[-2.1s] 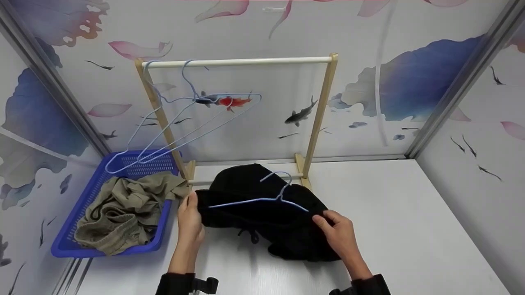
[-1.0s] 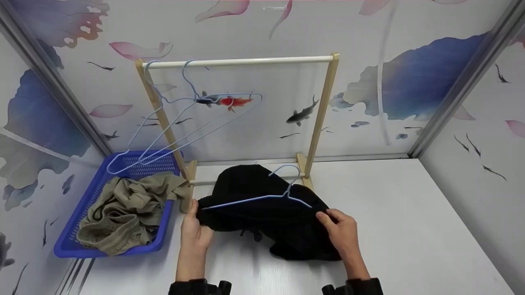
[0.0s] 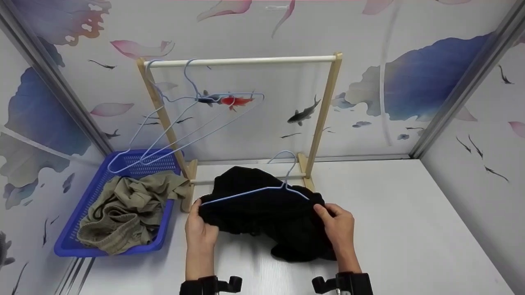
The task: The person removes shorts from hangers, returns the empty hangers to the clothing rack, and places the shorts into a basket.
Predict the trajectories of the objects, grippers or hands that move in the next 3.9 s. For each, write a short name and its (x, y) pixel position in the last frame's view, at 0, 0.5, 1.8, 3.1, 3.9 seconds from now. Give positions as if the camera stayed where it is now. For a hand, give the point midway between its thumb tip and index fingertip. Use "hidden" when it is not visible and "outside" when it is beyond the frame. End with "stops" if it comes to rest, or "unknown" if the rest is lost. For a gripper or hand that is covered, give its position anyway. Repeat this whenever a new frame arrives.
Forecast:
light blue wire hanger: (275, 193) (275, 192) (268, 202) (262, 210) (260, 210)
left hand: (207, 198) (206, 198) (219, 196) (272, 196) (271, 199)
right hand: (320, 206) (319, 207) (313, 213) (309, 216) (309, 217)

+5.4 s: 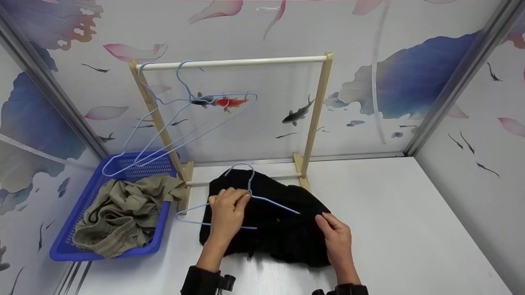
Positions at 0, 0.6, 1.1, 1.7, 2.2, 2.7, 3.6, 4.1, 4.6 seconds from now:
left hand: (255, 195) (253, 195) (251, 194) (248, 192) (244, 191) (246, 191) (248, 194) (252, 197) (257, 199)
right hand: (320, 214) (326, 216) (328, 216) (329, 216) (329, 217) (328, 219) (330, 213) (324, 214) (308, 225)

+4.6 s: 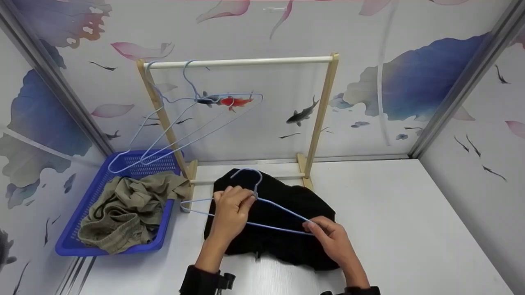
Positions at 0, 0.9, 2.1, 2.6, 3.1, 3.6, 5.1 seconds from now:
light blue wire hanger: (253, 210) (258, 201) (271, 189) (283, 176) (291, 161) (297, 146) (307, 113)
left hand: (261, 198) (256, 191) (249, 201) (255, 206) stops
right hand: (311, 226) (316, 224) (324, 219) (333, 213) (340, 200) (348, 186) (360, 153)

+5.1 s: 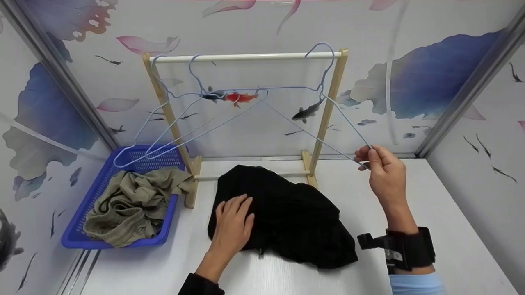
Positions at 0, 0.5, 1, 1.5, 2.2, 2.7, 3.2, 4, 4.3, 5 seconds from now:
right hand: (367, 151) (366, 148) (361, 153) (356, 159) (350, 180) (341, 194) (331, 206) (323, 216) (320, 218) (313, 223)

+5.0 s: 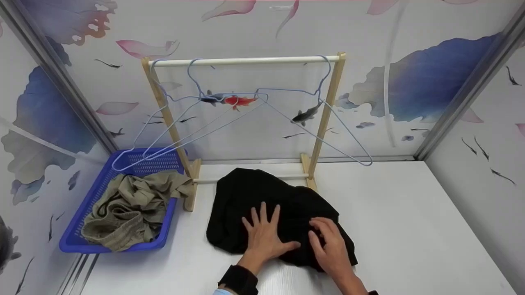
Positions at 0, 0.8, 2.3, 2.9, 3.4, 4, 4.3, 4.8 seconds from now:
black shorts: (277, 220) (277, 219) (269, 226) (268, 233) (266, 234) (262, 233) (260, 231) (258, 226)
left hand: (292, 224) (292, 225) (273, 223) (274, 236) (272, 235) (267, 230) (263, 226) (254, 222)
right hand: (312, 226) (308, 232) (302, 234) (302, 234) (303, 233) stops

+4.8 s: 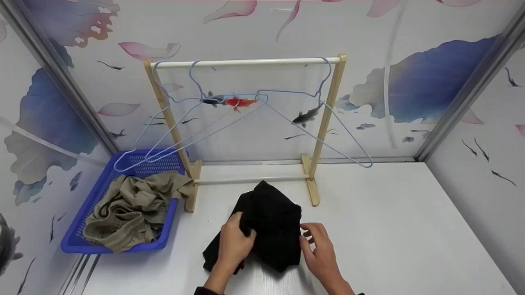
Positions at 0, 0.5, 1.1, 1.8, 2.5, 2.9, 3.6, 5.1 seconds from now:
black shorts: (259, 227) (254, 219) (241, 210) (215, 199) (196, 195) (185, 195) (174, 196) (154, 189)
left hand: (255, 223) (244, 216) (228, 210) (201, 203) (179, 199) (169, 197) (158, 193) (137, 181)

